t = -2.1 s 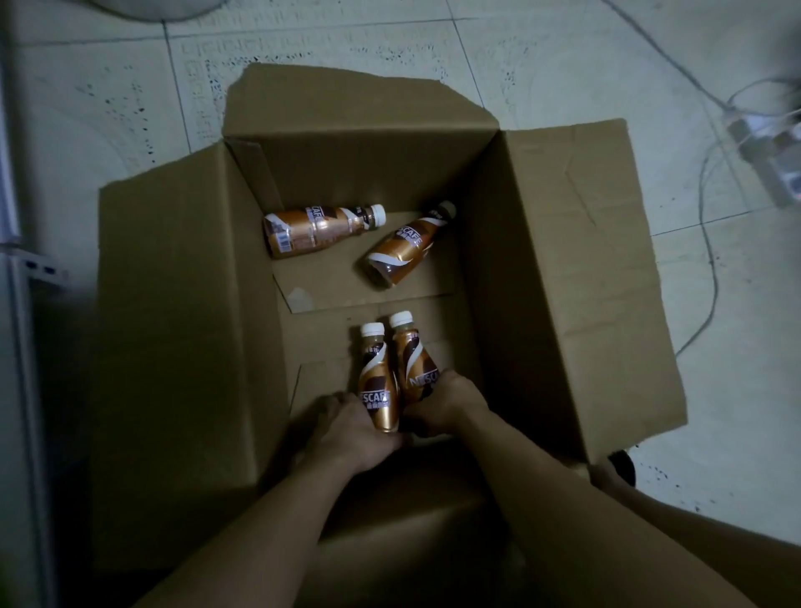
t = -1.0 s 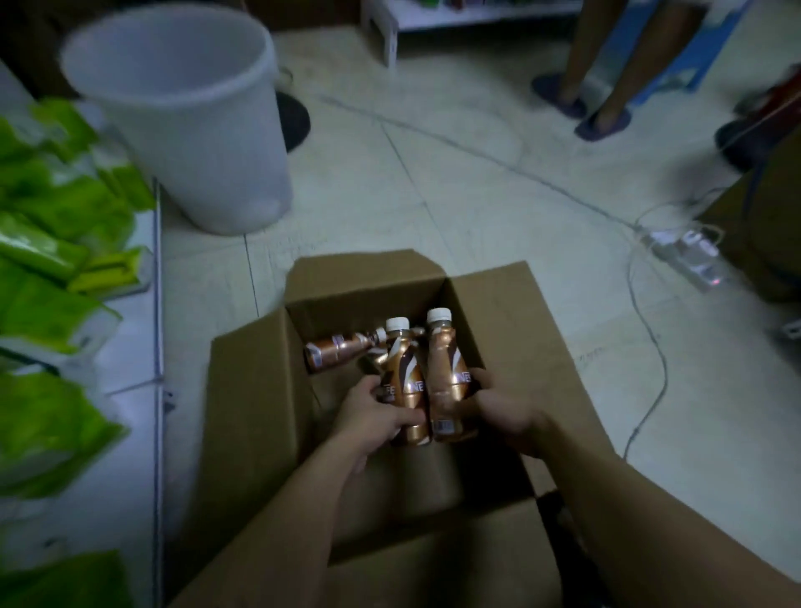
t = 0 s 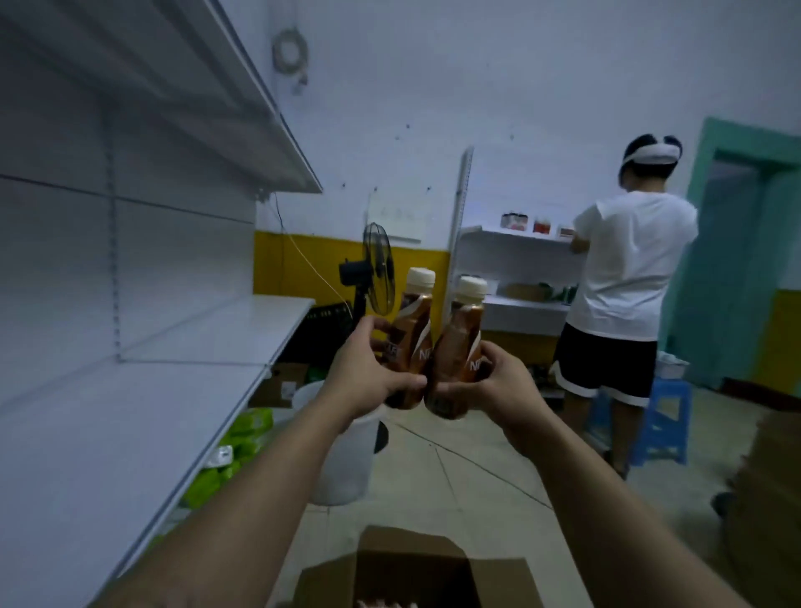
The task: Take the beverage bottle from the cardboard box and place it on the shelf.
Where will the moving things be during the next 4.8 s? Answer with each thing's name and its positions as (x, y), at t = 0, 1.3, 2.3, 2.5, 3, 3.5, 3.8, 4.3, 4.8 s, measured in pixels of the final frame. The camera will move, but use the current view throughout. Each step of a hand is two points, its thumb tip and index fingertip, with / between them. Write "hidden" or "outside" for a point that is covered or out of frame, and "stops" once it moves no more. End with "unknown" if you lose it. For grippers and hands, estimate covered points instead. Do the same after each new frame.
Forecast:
brown Nescafe coffee bottle: (409, 338) outside hidden hidden hidden hidden hidden hidden hidden
brown Nescafe coffee bottle: (457, 347) outside outside outside outside outside stops
left hand: (427, 379)/(396, 326) outside outside outside outside outside outside (190, 399)/(169, 327) (419, 422)/(396, 371)
right hand: (436, 393)/(449, 353) outside outside outside outside outside outside (189, 380)/(228, 293) (402, 409)/(425, 348)

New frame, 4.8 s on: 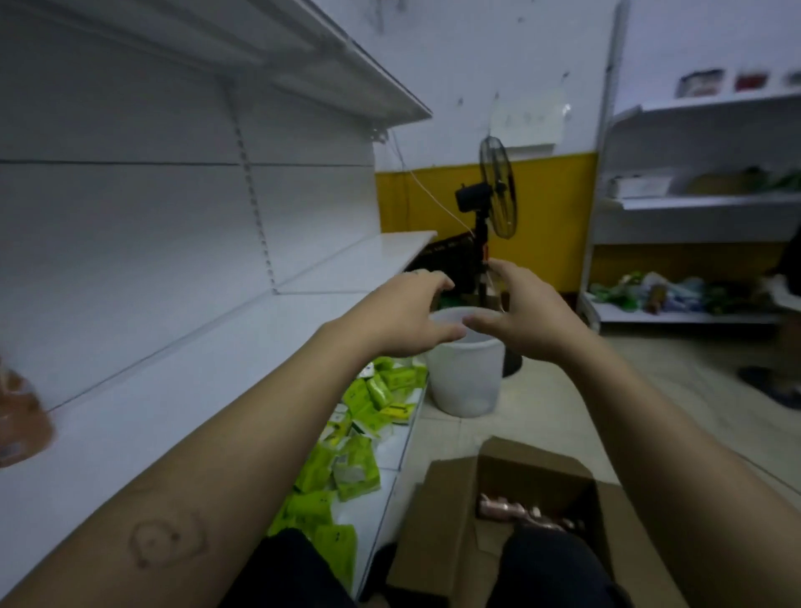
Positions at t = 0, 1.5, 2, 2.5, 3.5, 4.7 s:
brown Nescafe coffee bottle: (503, 509) (503, 509) (503, 509) (508, 498) (521, 595) (532, 476)
brown Nescafe coffee bottle: (551, 523) (551, 523) (551, 523) (539, 512) (547, 595) (558, 492)
left hand: (469, 326)/(453, 279) (538, 421)/(531, 386) (528, 472)/(518, 450) (499, 510)/(497, 490) outside/(509, 597) (532, 502)/(530, 469)
right hand: (458, 315)/(490, 254) (559, 440)/(585, 403) (538, 489)/(552, 490) (526, 521)/(547, 517) (534, 602)/outside (540, 505)/(560, 502)

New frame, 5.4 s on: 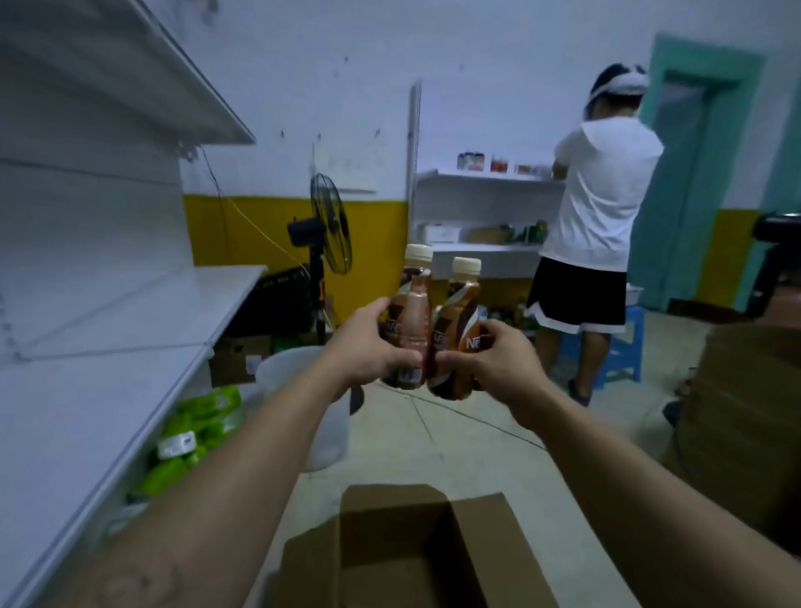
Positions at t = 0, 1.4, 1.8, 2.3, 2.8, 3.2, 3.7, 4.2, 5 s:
brown Nescafe coffee bottle: (409, 317) outside outside outside outside outside hidden hidden hidden
brown Nescafe coffee bottle: (456, 328) outside outside outside outside outside outside stops
left hand: (425, 361)/(407, 300) outside outside outside outside outside unknown
right hand: (436, 357)/(453, 340) outside outside outside outside outside unknown

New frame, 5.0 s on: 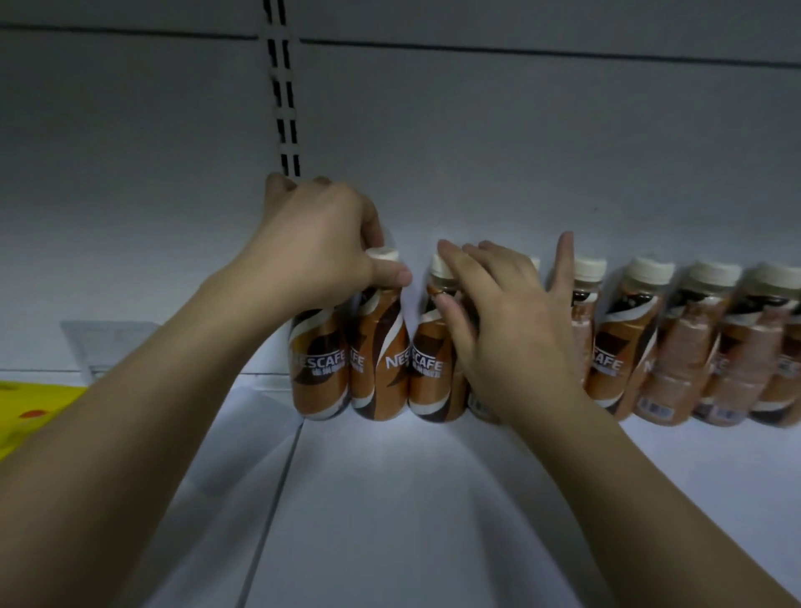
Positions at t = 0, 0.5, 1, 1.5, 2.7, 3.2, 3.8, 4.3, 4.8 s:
brown Nescafe coffee bottle: (622, 338) (622, 338) (622, 338) (622, 338) (622, 338) (622, 338) (622, 338) (631, 350) (635, 353)
brown Nescafe coffee bottle: (436, 345) (439, 343) (442, 342) (454, 300) stops
brown Nescafe coffee bottle: (484, 401) (484, 401) (484, 401) (484, 401) (518, 349) (518, 348) (518, 337) stops
brown Nescafe coffee bottle: (579, 320) (579, 320) (579, 320) (579, 320) (566, 344) (573, 345) (579, 365) stops
left hand: (421, 262)/(385, 240) (403, 261)/(409, 229) (406, 269)/(408, 234) (436, 277)/(423, 228) (546, 281)/(542, 246) (540, 279)/(547, 249) (677, 272)/(706, 220) (680, 302)/(673, 267) (703, 293)/(657, 260)
right hand: (440, 296)/(447, 247) (407, 265)/(461, 251) (439, 261)/(450, 243) (481, 248)/(493, 204) (561, 266)/(582, 241) (584, 274)/(583, 240) (734, 238)/(747, 221) (673, 275)/(706, 263) (705, 276)/(716, 247)

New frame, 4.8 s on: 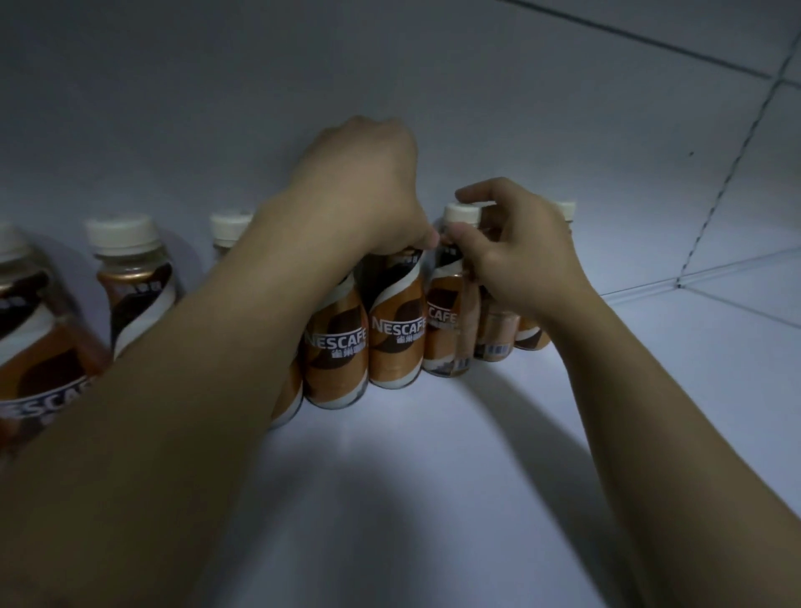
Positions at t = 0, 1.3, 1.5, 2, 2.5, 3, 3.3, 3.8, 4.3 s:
brown Nescafe coffee bottle: (397, 311) (399, 312) (403, 311) (421, 352) stops
brown Nescafe coffee bottle: (452, 295) (454, 294) (460, 291) (460, 321) stops
brown Nescafe coffee bottle: (497, 328) (497, 328) (497, 328) (497, 328) (505, 303) stops
brown Nescafe coffee bottle: (536, 328) (536, 328) (536, 328) (536, 328) (566, 274) (573, 277) (561, 278) stops
left hand: (447, 237)/(398, 205) (420, 237)/(403, 209) (426, 226)/(410, 186) (551, 229)/(530, 187) (529, 213)/(528, 192) (549, 241)/(542, 201) (540, 238)/(539, 198) (541, 238)/(541, 195) (523, 243)/(536, 196)
right hand: (451, 220)/(459, 190) (455, 216)/(459, 186) (456, 218)/(458, 181) (573, 201)/(575, 177) (557, 245)/(554, 209) (577, 237)/(566, 223) (563, 274)/(545, 257) (546, 298)/(544, 258) (547, 296)/(548, 252)

